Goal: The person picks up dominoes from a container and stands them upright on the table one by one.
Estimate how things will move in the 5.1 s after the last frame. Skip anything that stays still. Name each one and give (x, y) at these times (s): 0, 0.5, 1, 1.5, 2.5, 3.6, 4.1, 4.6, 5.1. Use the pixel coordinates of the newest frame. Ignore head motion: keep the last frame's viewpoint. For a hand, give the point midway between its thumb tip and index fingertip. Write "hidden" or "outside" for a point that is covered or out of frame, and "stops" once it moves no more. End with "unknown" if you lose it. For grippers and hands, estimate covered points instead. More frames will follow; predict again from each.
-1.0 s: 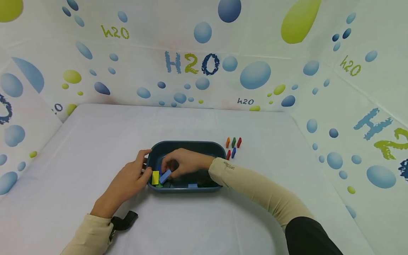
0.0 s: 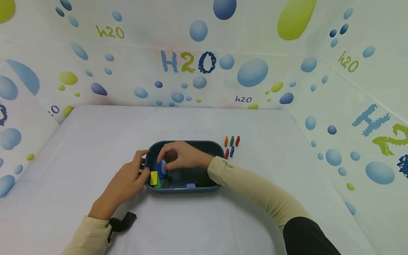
light blue domino: (164, 167) (164, 164) (165, 160) (164, 161) (165, 160) (173, 151) (182, 148) (194, 144) (205, 141)
right hand: (157, 165) (157, 163) (158, 158) (158, 160) (158, 159) (166, 151) (175, 147) (187, 143) (198, 140)

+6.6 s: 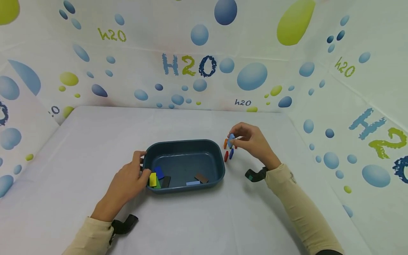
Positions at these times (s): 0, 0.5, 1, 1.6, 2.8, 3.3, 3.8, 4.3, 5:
light blue domino: (231, 140) (236, 143) (239, 144) (239, 147) (238, 151) stops
right hand: (225, 138) (230, 141) (233, 143) (232, 145) (232, 149) (232, 151) (234, 151) (233, 143) (189, 145)

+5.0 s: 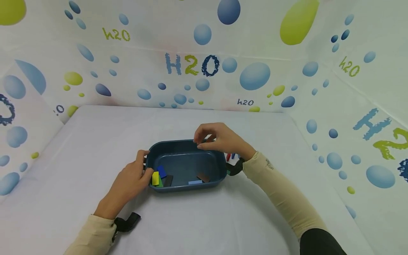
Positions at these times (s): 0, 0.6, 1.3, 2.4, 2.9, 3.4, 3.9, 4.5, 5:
dark blue domino: (162, 171) (162, 171) (162, 171) (163, 173) (163, 171) (162, 169) (162, 167) (161, 163) (161, 158)
right hand: (192, 144) (164, 161) (156, 167) (156, 175) (157, 173) (156, 171) (156, 168) (155, 164) (156, 159)

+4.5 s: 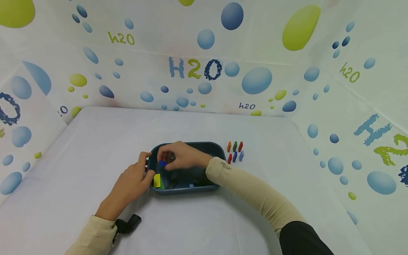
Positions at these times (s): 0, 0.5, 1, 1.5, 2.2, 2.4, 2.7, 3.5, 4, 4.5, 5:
dark blue domino: (163, 164) (164, 159) (170, 154) (179, 154) (204, 147) (209, 147) (216, 149) (229, 155) (232, 159) (234, 163) (232, 166)
right hand: (157, 165) (158, 160) (164, 156) (173, 155) (198, 148) (202, 148) (209, 151) (223, 156) (226, 160) (227, 164) (227, 167)

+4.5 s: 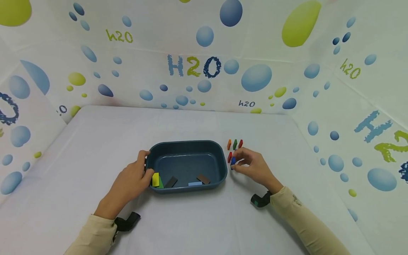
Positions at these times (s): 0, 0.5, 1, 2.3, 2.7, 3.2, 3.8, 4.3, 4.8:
right hand: (227, 162) (227, 165) (226, 166) (231, 163) (227, 153) (197, 157) (195, 174) (187, 177) (182, 175)

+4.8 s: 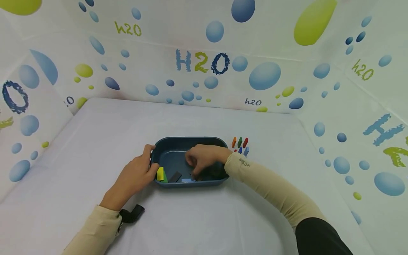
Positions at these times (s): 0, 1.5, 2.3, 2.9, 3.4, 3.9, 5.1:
brown domino: hidden hidden (190, 165) (193, 159) (202, 156) (211, 155) (235, 154)
right hand: (187, 171) (183, 177) (181, 172) (184, 163) (192, 159) (204, 157) (229, 156)

